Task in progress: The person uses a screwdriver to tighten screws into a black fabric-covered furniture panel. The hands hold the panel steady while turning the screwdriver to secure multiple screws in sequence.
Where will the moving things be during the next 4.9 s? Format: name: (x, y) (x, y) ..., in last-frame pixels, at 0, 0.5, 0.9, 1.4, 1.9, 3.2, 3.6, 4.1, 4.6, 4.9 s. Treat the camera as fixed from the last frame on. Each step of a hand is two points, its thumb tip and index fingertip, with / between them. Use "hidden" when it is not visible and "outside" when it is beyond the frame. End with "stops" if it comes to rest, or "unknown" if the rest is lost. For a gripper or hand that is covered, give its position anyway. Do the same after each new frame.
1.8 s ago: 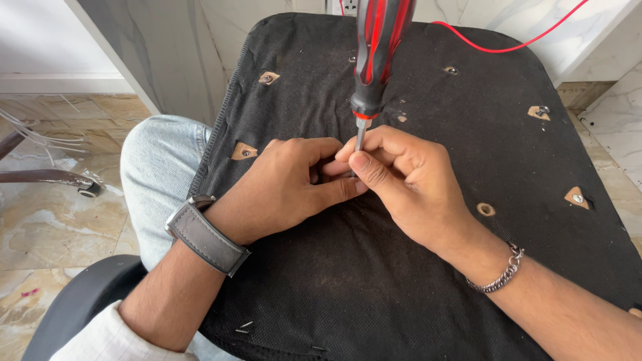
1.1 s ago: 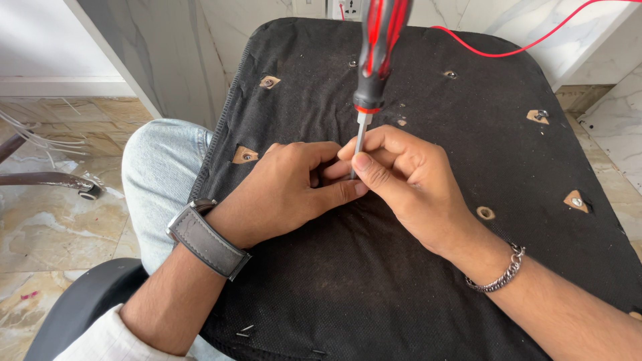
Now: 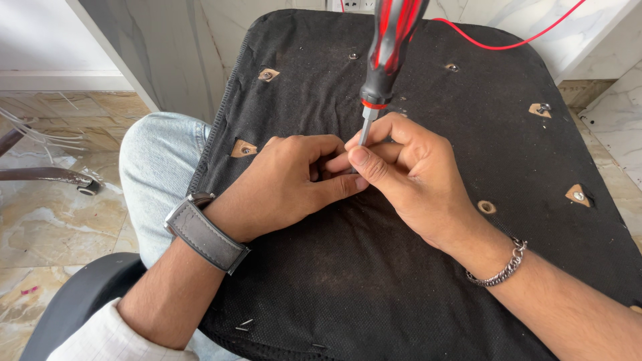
red and black screwdriver: (381, 74) (390, 76) (388, 74) (357, 74) (382, 70) (392, 78) (409, 77) (381, 70) (372, 69) (376, 73)
right hand: (356, 151)/(353, 152) (360, 150)/(363, 154) (359, 151)/(355, 157) (350, 157)/(352, 156) (359, 148)/(344, 153) (358, 151)/(342, 163) (359, 155)/(365, 160) (353, 156)/(355, 155) (356, 153)/(345, 155) (359, 154)/(350, 157)

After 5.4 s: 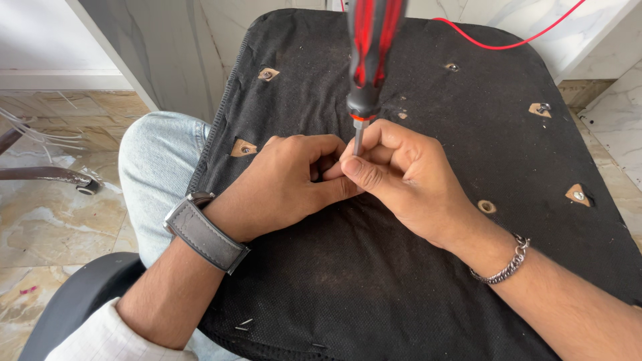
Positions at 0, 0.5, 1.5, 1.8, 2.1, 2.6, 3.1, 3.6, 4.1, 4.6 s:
red and black screwdriver: (367, 78) (382, 79) (381, 66) (395, 66) (384, 71) (389, 80) (398, 75) (389, 74) (404, 70) (394, 77)
left hand: (364, 187)/(343, 181) (365, 185)/(339, 182) (364, 183)/(346, 177) (366, 185)/(342, 183) (365, 187)/(340, 182) (368, 184)/(350, 170) (367, 191)/(347, 179) (366, 188)/(346, 179) (365, 187)/(341, 175) (367, 188)/(350, 177)
right hand: (348, 162)/(346, 165) (351, 158)/(339, 167) (357, 149)/(364, 153) (362, 149)/(354, 154) (357, 152)/(352, 153) (355, 156)/(336, 158) (359, 152)/(359, 152) (355, 154)/(358, 149) (353, 153)/(341, 139) (355, 153)/(371, 153)

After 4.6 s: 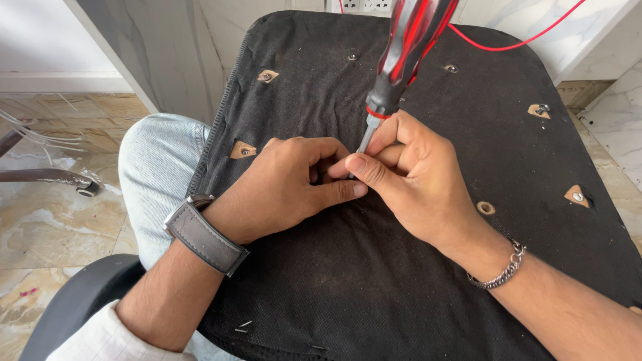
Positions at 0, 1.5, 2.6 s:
red and black screwdriver: (392, 79) (378, 78) (552, 69)
left hand: (366, 190)/(350, 179) (365, 188)/(347, 181) (286, 125)/(286, 114)
right hand: (354, 155)/(370, 155) (354, 157)/(359, 157) (448, 112)/(442, 114)

